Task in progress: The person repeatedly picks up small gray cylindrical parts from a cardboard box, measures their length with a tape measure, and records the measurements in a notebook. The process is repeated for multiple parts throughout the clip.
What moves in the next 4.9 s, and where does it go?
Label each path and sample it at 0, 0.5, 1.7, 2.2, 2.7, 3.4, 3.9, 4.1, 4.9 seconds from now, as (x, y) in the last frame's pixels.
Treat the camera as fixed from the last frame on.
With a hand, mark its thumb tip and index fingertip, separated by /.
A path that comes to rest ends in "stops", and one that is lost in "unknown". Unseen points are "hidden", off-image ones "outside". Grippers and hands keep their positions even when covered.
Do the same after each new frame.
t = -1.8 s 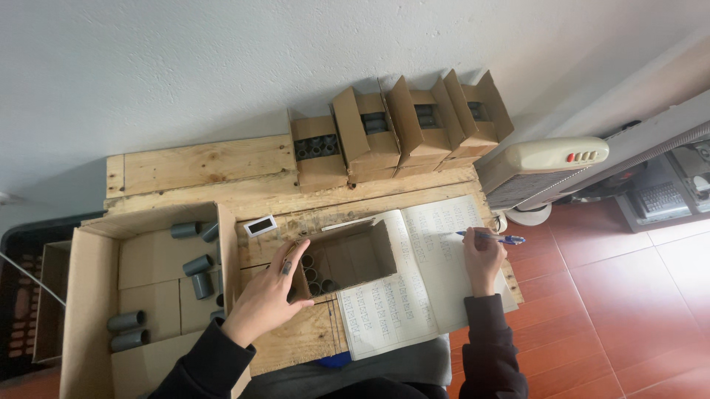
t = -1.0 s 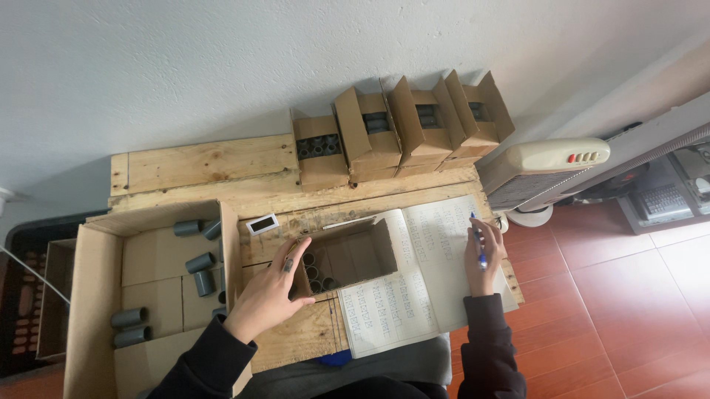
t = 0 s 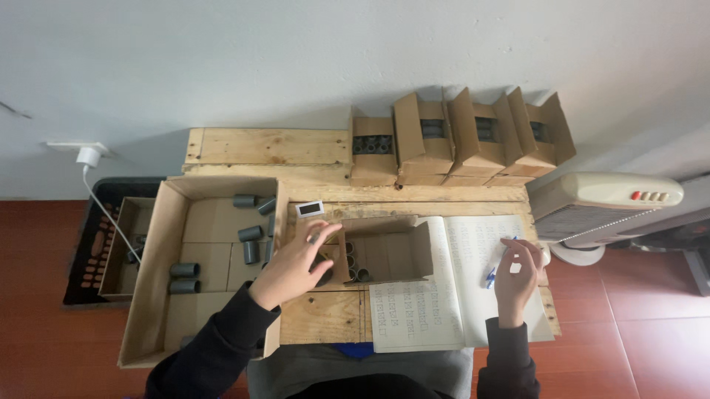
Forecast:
yellow and black tape measure: (322, 269) (322, 269) (322, 266) (320, 249) (350, 274) stops
short gray pipe piece: (244, 202) (241, 203) (384, 229) (383, 231) (391, 227) (389, 233) stops
left hand: (328, 265)/(339, 224) (254, 201)/(233, 211) (327, 286)/(316, 245) (327, 260)/(313, 224) (350, 291)/(362, 254) (352, 293)/(363, 258) stops
right hand: (509, 252)/(502, 240) (457, 249)/(445, 242) (383, 236)/(387, 217) (374, 242)/(384, 221) (385, 235)/(392, 217) (385, 240)/(390, 221) stops

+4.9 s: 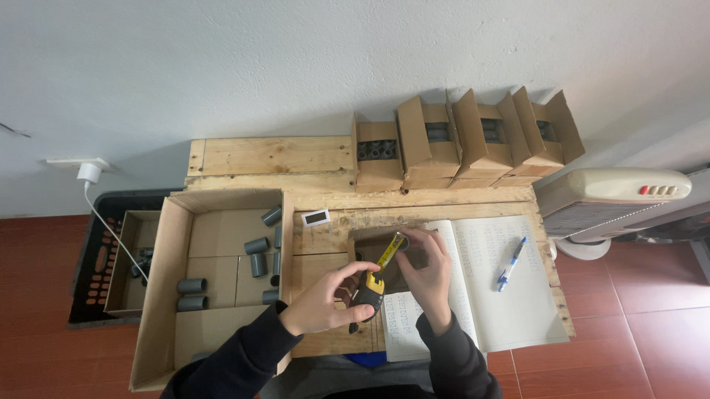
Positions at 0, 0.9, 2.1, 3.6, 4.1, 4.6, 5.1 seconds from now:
left hand: (374, 310)/(381, 271) (376, 315)/(383, 267) (378, 315)/(385, 268) (377, 324)/(387, 274) stops
right hand: (399, 252)/(402, 231) (400, 247)/(400, 225) (402, 246)/(401, 225) (419, 242)/(403, 227) stops

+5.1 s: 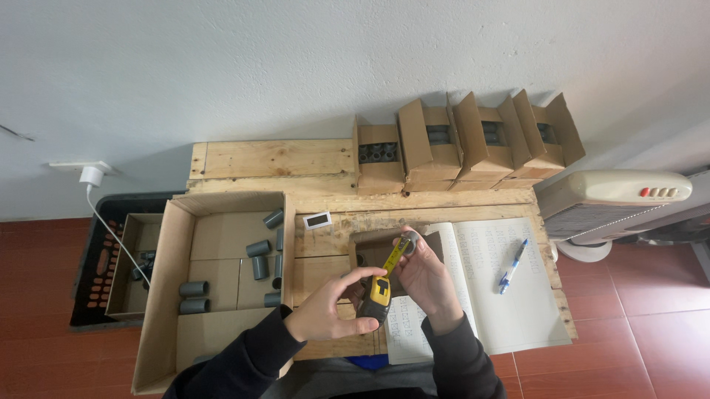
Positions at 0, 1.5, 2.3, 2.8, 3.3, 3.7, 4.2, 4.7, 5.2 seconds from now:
blue and white pen: (514, 266) (514, 266) (514, 266) (514, 266) (514, 266) (514, 266) (514, 266) (514, 266) (543, 266)
yellow and black tape measure: (375, 299) (375, 295) (375, 296) (346, 263) (333, 282) hidden hidden hidden hidden
short gray pipe piece: (408, 242) (407, 241) (407, 241) (406, 239) (393, 248) (382, 261) (373, 270) stops
left hand: (379, 325)/(388, 275) (380, 322)/(385, 270) (380, 322)/(385, 270) (359, 278)/(350, 239) (339, 303)/(325, 285) (351, 313)/(359, 239) (355, 301)/(362, 246) stops
right hand: (418, 244)/(404, 229) (401, 253)/(413, 235) (401, 253)/(414, 236) (409, 247)/(414, 225) (401, 252)/(397, 230) (381, 266)/(376, 251) (377, 258)/(373, 264) (494, 249)/(498, 238) (542, 267)/(526, 249)

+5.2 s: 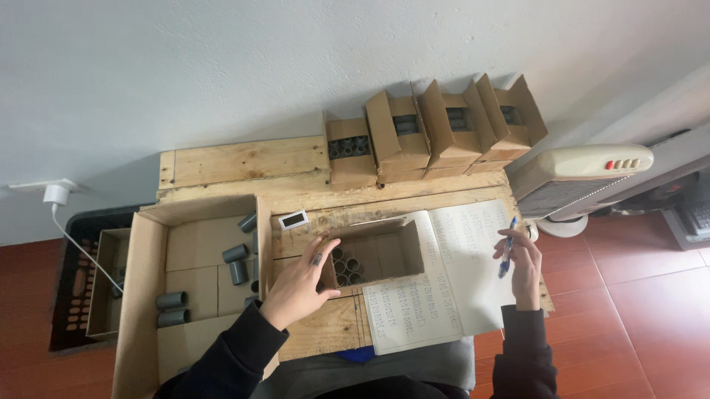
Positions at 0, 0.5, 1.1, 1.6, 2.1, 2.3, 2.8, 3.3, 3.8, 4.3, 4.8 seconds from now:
blue and white pen: (508, 246) (538, 255) (536, 256) (508, 250) (489, 253) stops
yellow and black tape measure: hidden hidden hidden hidden hidden hidden (305, 283) (305, 283) (309, 282) (313, 281) (328, 268)
short gray pipe piece: (247, 223) (247, 223) (247, 223) (247, 223) (247, 223) (247, 223) (247, 223) (243, 222) (338, 265) (377, 226) (379, 228)
left hand: (337, 297)/(338, 240) (339, 295)/(338, 239) (339, 296)/(339, 240) (341, 297)/(340, 240) (339, 297)/(341, 239) (332, 301)/(340, 239) (237, 254)/(239, 243) (245, 234)/(230, 227) (334, 281)/(329, 258) (320, 302)/(307, 283) (338, 290)/(333, 237)
right hand: (514, 246)/(499, 231) (521, 239)/(518, 245) (522, 243)/(520, 250) (501, 241)/(500, 233) (508, 248)/(487, 238) (510, 248)/(490, 236) (494, 243)/(477, 234) (443, 243)/(428, 239) (341, 270)/(336, 247) (370, 236)/(377, 216) (372, 236)/(377, 215)

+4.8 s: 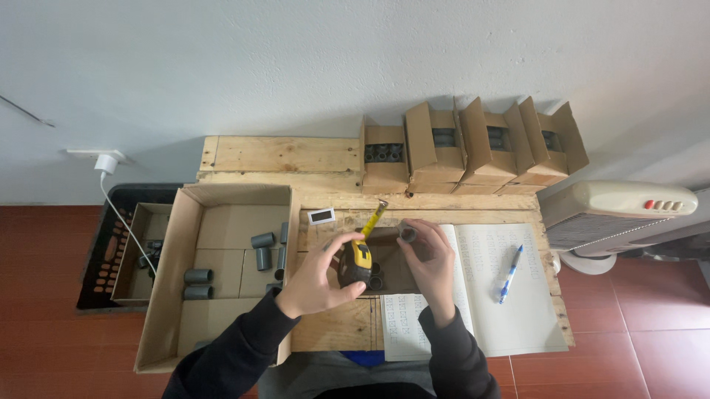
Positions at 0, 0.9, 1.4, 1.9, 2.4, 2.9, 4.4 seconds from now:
yellow and black tape measure: (355, 264) (367, 282) stops
left hand: (363, 287)/(363, 235) (371, 305)/(381, 262) stops

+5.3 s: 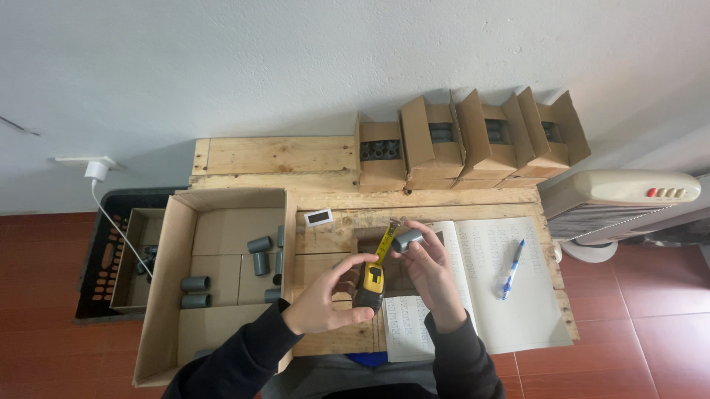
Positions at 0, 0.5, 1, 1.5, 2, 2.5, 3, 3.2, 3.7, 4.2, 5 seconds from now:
right hand: (411, 245)/(405, 224) (417, 243)/(405, 222) (415, 243)/(404, 224) (415, 242)/(403, 224) (414, 243)/(403, 223) (401, 248)/(410, 230) stops

